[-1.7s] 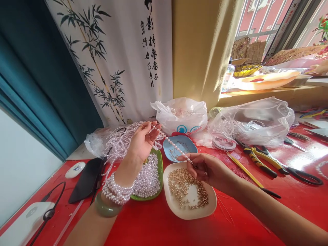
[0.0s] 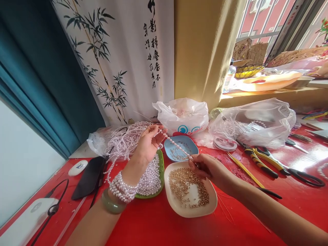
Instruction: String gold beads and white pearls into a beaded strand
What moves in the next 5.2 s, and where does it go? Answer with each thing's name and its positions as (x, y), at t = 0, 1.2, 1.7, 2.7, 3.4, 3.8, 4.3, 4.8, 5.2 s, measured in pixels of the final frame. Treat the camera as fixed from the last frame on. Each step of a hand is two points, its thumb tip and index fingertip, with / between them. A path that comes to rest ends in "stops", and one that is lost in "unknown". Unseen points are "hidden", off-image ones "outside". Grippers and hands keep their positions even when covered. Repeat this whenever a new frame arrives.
pearl and gold bead strand: (177, 145) (182, 146) (182, 149) (188, 151) (190, 151) (190, 152) (192, 152) (192, 153) (196, 157)
left hand: (159, 129)/(158, 127) (162, 130)/(161, 130) (163, 131)/(162, 130) (169, 133)/(168, 133) (174, 134)/(171, 136) (175, 135)/(172, 137) (179, 138)/(174, 138) (181, 139)/(177, 141) (184, 141)/(179, 143)
right hand: (193, 159)/(197, 171) (195, 154)/(200, 167) (195, 158)/(194, 167) (194, 155)/(191, 163) (195, 154)/(195, 164) (195, 154)/(194, 165) (195, 154)/(192, 165) (194, 155)/(191, 166) (196, 158)/(196, 166)

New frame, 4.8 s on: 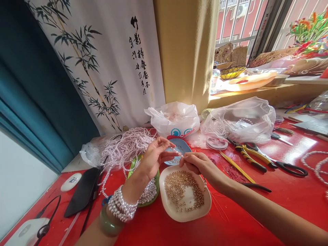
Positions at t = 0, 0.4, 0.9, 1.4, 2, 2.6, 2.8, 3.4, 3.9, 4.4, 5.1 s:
pearl and gold bead strand: (182, 156) (186, 159) (204, 182) (205, 184) (206, 184) (207, 185) (207, 185) (194, 161) (198, 166) (194, 157) (197, 154)
left hand: (171, 142)/(167, 144) (174, 144)/(169, 147) (176, 145)/(171, 148) (177, 145)/(172, 148) (178, 146)/(174, 149) (179, 148)/(175, 150) (180, 150)/(178, 151) (186, 158)/(184, 160) (187, 164)/(186, 163) (169, 150)/(170, 150) (159, 147)/(163, 149)
right hand: (184, 157)/(182, 168) (187, 160)/(186, 168) (185, 157)/(184, 169) (183, 155)/(184, 170) (182, 155)/(186, 173) (181, 154)/(188, 172) (180, 153)/(188, 171) (190, 145)/(191, 154) (187, 146)/(184, 150) (187, 170)/(192, 175) (187, 176)/(192, 180)

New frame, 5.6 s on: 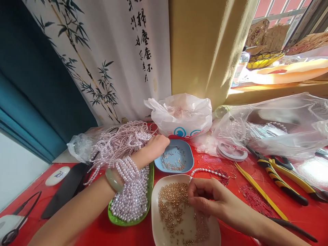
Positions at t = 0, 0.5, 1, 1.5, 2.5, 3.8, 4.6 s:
pearl and gold bead strand: (207, 171) (211, 173) hidden hidden hidden (225, 230) outside
right hand: (188, 201)/(195, 207) (190, 196)/(195, 202) (191, 193)/(192, 201) (190, 199)/(194, 211) (183, 196)/(186, 199) (189, 186)/(186, 195) (192, 191)/(194, 198)

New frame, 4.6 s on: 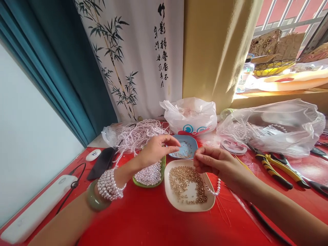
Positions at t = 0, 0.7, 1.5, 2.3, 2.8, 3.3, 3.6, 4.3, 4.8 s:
pearl and gold bead strand: (218, 190) (215, 185) (215, 186) (216, 188) (221, 194) (220, 197) (220, 198) (221, 197) (221, 191)
left hand: (179, 151)/(180, 151) (147, 162)/(154, 162) (153, 155)/(157, 154) (159, 152)/(159, 152) (183, 150)/(181, 146) (189, 155)/(186, 151) (191, 158)/(187, 152) (188, 152)/(186, 149) (199, 168)/(199, 166)
right hand: (196, 155)/(197, 162) (200, 148)/(203, 158) (197, 149)/(203, 159) (196, 151)/(201, 161) (193, 156)/(196, 163) (193, 161)/(195, 167) (194, 161)/(197, 168) (192, 158)/(194, 164) (196, 155)/(196, 160)

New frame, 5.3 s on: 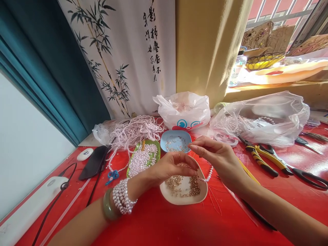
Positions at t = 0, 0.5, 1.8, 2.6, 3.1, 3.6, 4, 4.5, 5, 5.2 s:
pearl and gold bead strand: (209, 176) (204, 177) (160, 182) (159, 183) (159, 182) (160, 179) (160, 177) (158, 175) (181, 148) (181, 149)
left hand: (198, 173)/(197, 170) (192, 160)/(188, 158) (187, 159)/(191, 160) (186, 156)/(189, 158) (185, 157)/(189, 158) (186, 158)/(189, 158) (187, 156)/(191, 157) (186, 155)/(191, 154) (184, 151)/(182, 146) (184, 151)/(184, 146)
right hand: (191, 147)/(193, 153) (195, 146)/(192, 150) (205, 139)/(202, 141) (206, 154)/(201, 158) (207, 152)/(200, 157) (206, 153)/(200, 157) (205, 154)/(200, 158) (205, 154)/(201, 159) (201, 151)/(195, 155) (200, 151)/(195, 155)

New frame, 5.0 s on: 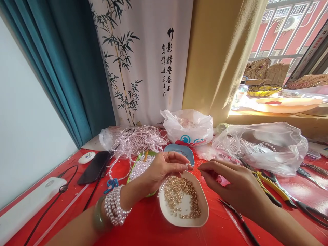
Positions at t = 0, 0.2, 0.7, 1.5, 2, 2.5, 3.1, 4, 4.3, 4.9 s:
pearl and gold bead strand: (187, 165) (187, 166) (162, 185) (187, 166) (184, 170) stops
left hand: (189, 168)/(188, 163) (190, 169)/(189, 164) (190, 168)/(188, 164) (191, 169)/(190, 165) (194, 173)/(190, 170) (194, 174)/(189, 171) (192, 171)/(186, 169) (193, 173)/(187, 170) (195, 176)/(187, 172) (194, 173)/(188, 170)
right hand: (206, 171)/(200, 174) (205, 171)/(200, 174) (203, 169)/(200, 172) (203, 172)/(199, 175) (199, 172)/(196, 175) (198, 171)/(195, 175) (198, 172)/(196, 176) (199, 172)/(197, 176) (197, 175)/(195, 179) (201, 175)/(200, 179)

